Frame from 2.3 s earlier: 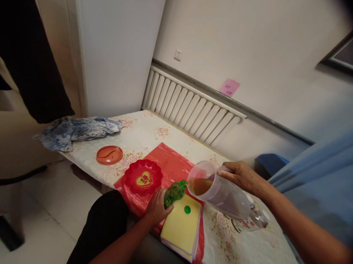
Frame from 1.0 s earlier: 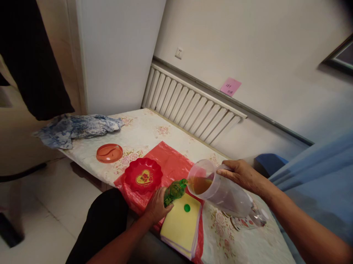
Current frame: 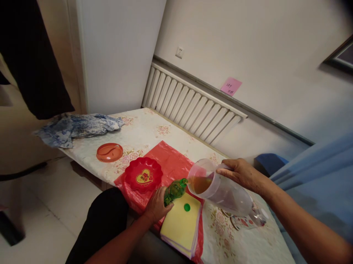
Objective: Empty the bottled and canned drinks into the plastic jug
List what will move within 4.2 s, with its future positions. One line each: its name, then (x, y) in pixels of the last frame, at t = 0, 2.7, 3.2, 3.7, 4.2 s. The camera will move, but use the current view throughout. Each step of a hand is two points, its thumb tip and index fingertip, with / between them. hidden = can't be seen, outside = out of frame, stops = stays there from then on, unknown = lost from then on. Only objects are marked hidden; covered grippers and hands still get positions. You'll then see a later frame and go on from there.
translucent plastic jug: (220, 188) (179, 166) stops
right hand: (216, 169)/(226, 177) (198, 166)/(195, 174) (196, 188)/(197, 185) (189, 211)/(189, 206) (190, 213)/(190, 208)

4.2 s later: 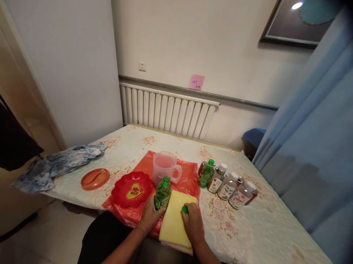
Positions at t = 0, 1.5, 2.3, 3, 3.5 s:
green tea bottle: (162, 194) (168, 205) (172, 207) (191, 206) (216, 210)
green bottle cap: (185, 209) (188, 196) (187, 196) (200, 189) (223, 195)
left hand: (162, 207)/(159, 195) (163, 219)/(162, 202) (165, 222)/(167, 205) (186, 222)/(184, 204) (209, 231)/(205, 207)
right hand: (184, 211)/(183, 206) (189, 201)/(185, 193) (190, 197)/(182, 193) (189, 220)/(190, 198) (207, 224)/(208, 207)

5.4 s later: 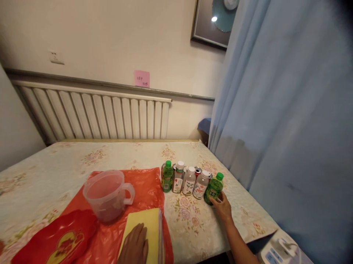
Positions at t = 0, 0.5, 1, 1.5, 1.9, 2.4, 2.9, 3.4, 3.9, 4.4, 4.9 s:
green tea bottle: (213, 190) (213, 192) (213, 192) (213, 192) (213, 192) (213, 192) (214, 189) (210, 197) (169, 220) (141, 199) (131, 177)
green bottle cap: (220, 176) (220, 178) (220, 178) (220, 178) (220, 178) (220, 178) (220, 175) (214, 181) (152, 219) (71, 257) outside
left hand: (144, 240)/(146, 229) (143, 242)/(146, 231) (139, 237)/(140, 223) (132, 240)/(128, 211) (133, 241)/(129, 212) (137, 236)/(135, 211) (153, 238)/(157, 228) (159, 233)/(163, 226) (152, 226)/(157, 206) (92, 247)/(103, 230) outside/(102, 248)
right hand: (211, 196)/(217, 190) (215, 218)/(218, 213) (175, 234)/(175, 227) (157, 234)/(157, 201) (158, 235)/(158, 201) (171, 228)/(172, 201) (211, 197)/(220, 190) (205, 200)/(211, 198) (176, 226)/(173, 209) (156, 204)/(148, 191) (146, 171)/(138, 165)

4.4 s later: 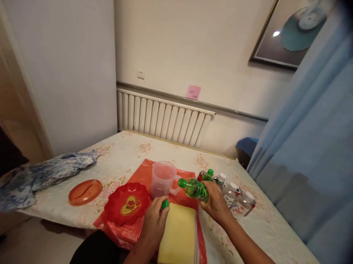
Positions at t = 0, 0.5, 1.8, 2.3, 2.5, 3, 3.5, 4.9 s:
green tea bottle: (195, 189) (187, 169) (181, 160) (181, 160) (181, 160) (180, 162) (185, 180) (180, 223)
green bottle cap: (165, 204) (157, 217) (158, 216) (158, 215) (158, 215) (158, 211) (159, 191) (176, 198)
left hand: (166, 206)/(170, 199) (160, 221)/(164, 212) (160, 222)/(163, 214) (160, 221)/(163, 213) (160, 220)/(163, 214) (160, 216)/(163, 210) (160, 195)/(161, 188) (173, 204)/(179, 191)
right hand: (205, 199)/(200, 185) (199, 168)/(193, 162) (183, 157)/(179, 155) (183, 156)/(179, 155) (183, 157)/(179, 155) (184, 158)/(180, 156) (195, 187)/(187, 174) (182, 237)/(176, 210)

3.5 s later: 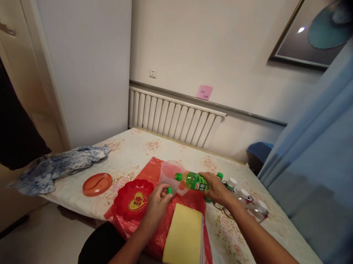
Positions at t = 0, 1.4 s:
green tea bottle: (195, 181) (188, 225)
green bottle cap: (170, 190) (184, 200)
left hand: (170, 194)/(170, 188) (183, 205)/(189, 192)
right hand: (205, 189)/(197, 175) (190, 239)/(184, 211)

